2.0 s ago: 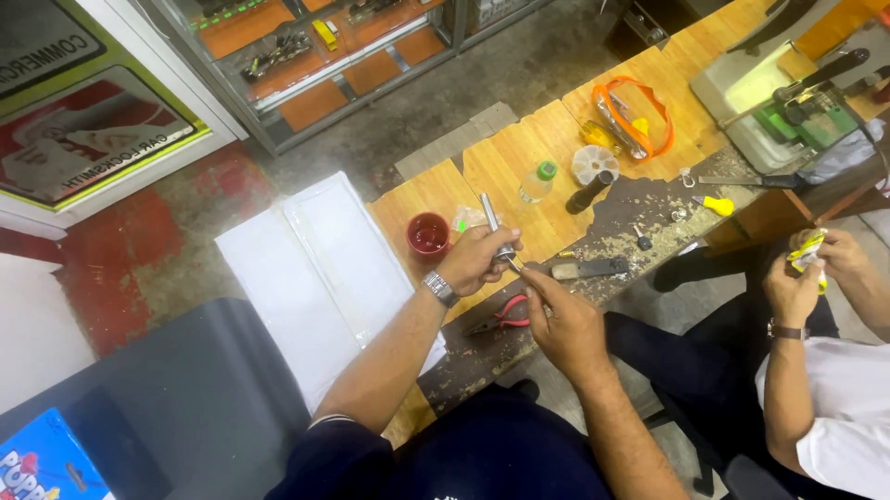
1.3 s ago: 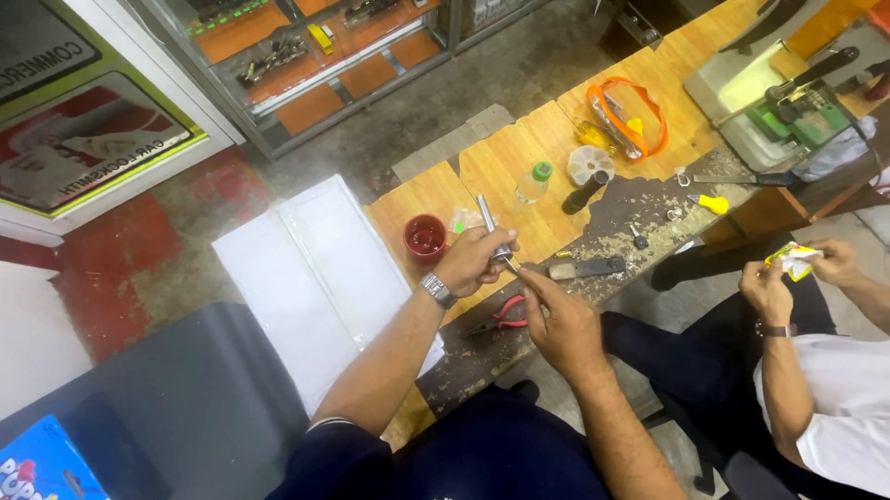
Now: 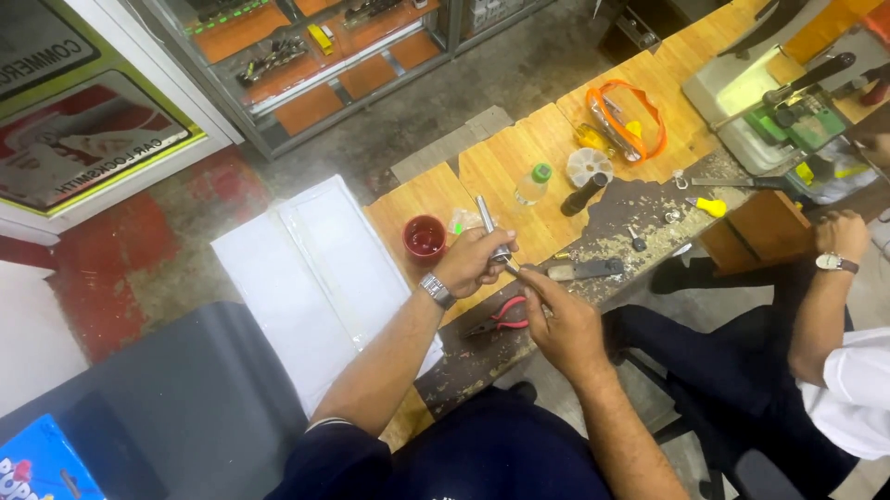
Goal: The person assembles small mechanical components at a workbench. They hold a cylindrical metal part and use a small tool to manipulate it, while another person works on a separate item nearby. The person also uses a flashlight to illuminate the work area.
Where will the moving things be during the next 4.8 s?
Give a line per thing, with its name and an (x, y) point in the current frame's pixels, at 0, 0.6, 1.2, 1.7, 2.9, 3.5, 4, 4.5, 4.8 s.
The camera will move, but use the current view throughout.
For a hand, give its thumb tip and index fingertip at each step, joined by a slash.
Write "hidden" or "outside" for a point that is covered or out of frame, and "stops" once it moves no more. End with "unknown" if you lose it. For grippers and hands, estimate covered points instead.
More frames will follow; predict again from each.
thin metal pick tool: (512, 269) (567, 281) (583, 291) (569, 277) (530, 253) (532, 254) hidden hidden hidden
left hand: (515, 231)/(515, 249) (511, 230)/(513, 246) (512, 231)/(512, 248) (526, 245)/(528, 255) (524, 255)/(522, 260) (519, 247)/(518, 259) (506, 230)/(510, 243) stops
right hand: (527, 290)/(517, 274) (577, 294)/(571, 274) (587, 301)/(584, 281) (570, 286)/(565, 264) (524, 254)/(520, 246) (535, 250)/(533, 253) (489, 285)/(496, 286) (506, 271)/(513, 269) (565, 285)/(550, 279)

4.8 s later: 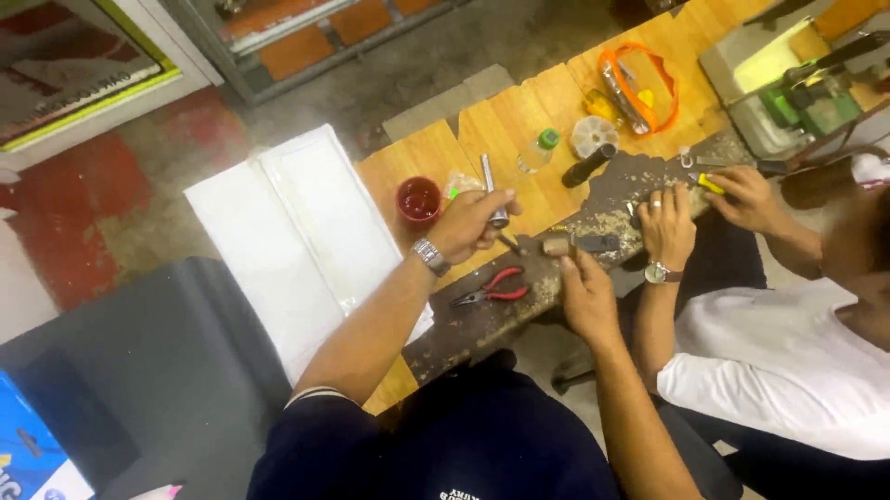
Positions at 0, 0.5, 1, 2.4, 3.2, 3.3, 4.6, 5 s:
black flashlight: (588, 165) (588, 165) (588, 163) (546, 327) (482, 351) (482, 354) (491, 339) (500, 334)
right hand: (564, 258)/(549, 251) (574, 244)/(559, 241) (561, 174)/(590, 164) (523, 320)/(534, 281) (503, 336)/(476, 313) (503, 338)/(475, 315) (510, 328)/(483, 298) (519, 322)/(490, 296)

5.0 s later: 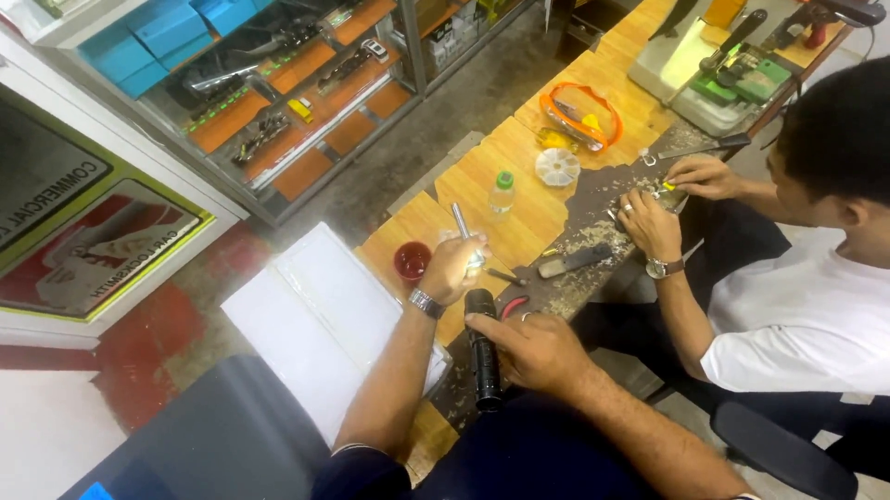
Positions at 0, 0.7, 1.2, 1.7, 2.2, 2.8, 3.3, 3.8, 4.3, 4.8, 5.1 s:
black flashlight: (484, 350) (483, 348) (487, 349) (493, 348) (501, 343) (504, 344) (507, 339) (505, 341) (583, 312) (575, 288) (542, 305)
right hand: (502, 336)/(466, 319) (498, 334)/(466, 315) (495, 341)/(471, 316) (499, 341)/(478, 316) (500, 339)/(484, 311) (501, 339)/(487, 312) (493, 338)/(480, 308) (507, 328)/(482, 312) (564, 312)/(561, 275) (551, 296)/(560, 275) (523, 317)/(525, 290)

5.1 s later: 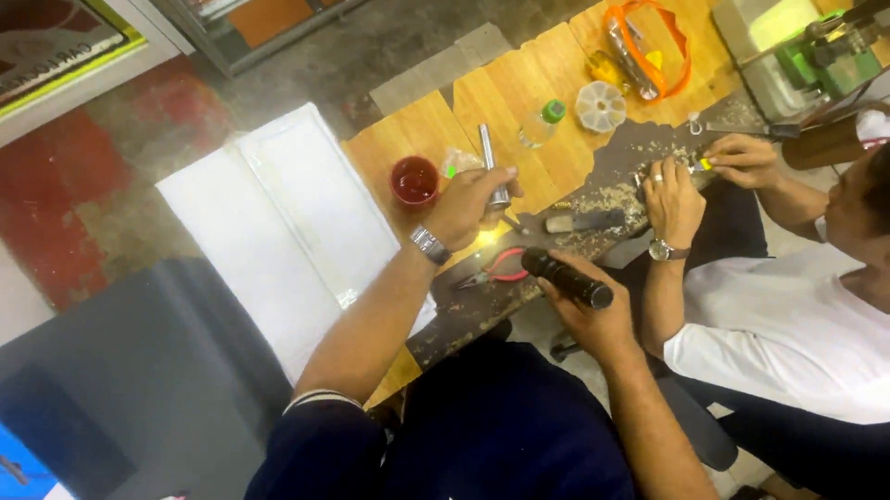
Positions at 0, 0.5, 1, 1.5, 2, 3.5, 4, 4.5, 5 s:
black flashlight: (566, 278) (565, 289) (569, 286) (592, 380) (579, 407) (648, 326) (599, 154) (594, 144) (589, 144)
right hand: (539, 284)/(551, 256) (536, 289)/(550, 261) (537, 286)/(551, 259) (553, 356)/(570, 315) (531, 367)/(558, 335) (587, 313)/(607, 275) (576, 156)/(590, 155) (568, 154)/(584, 155) (567, 156)/(583, 156)

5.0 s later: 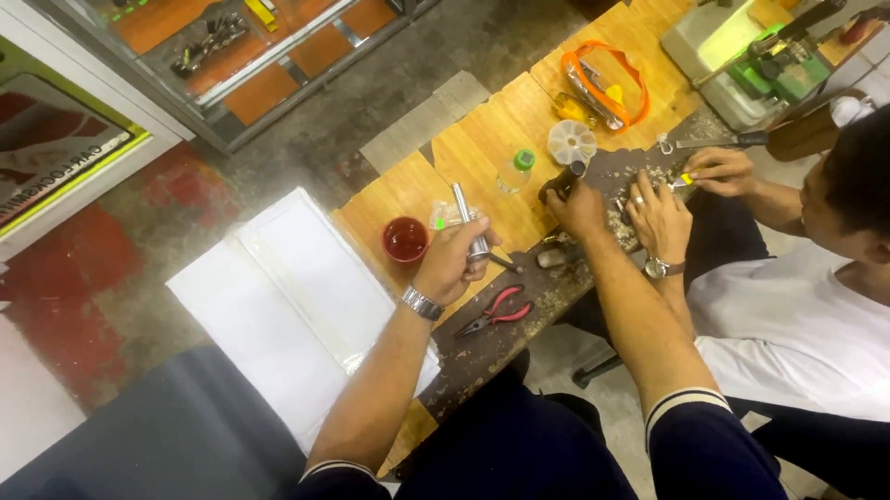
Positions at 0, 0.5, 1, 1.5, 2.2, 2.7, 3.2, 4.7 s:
thin metal pick tool: hidden hidden hidden hidden hidden (519, 261) (514, 242) (515, 252)
left hand: (484, 221)/(497, 240) (483, 221)/(496, 241) (483, 220)/(495, 241) (482, 217)/(494, 238) (481, 215)/(491, 237) (483, 219)/(493, 238) (505, 239)/(501, 257) (509, 249)/(506, 251)
right hand: (544, 197)/(559, 194) (545, 195)/(559, 193) (544, 198)/(560, 194) (500, 272)/(501, 264) (455, 272)/(469, 271) (515, 261)/(517, 259) (520, 241)/(515, 236) (516, 261)/(513, 248)

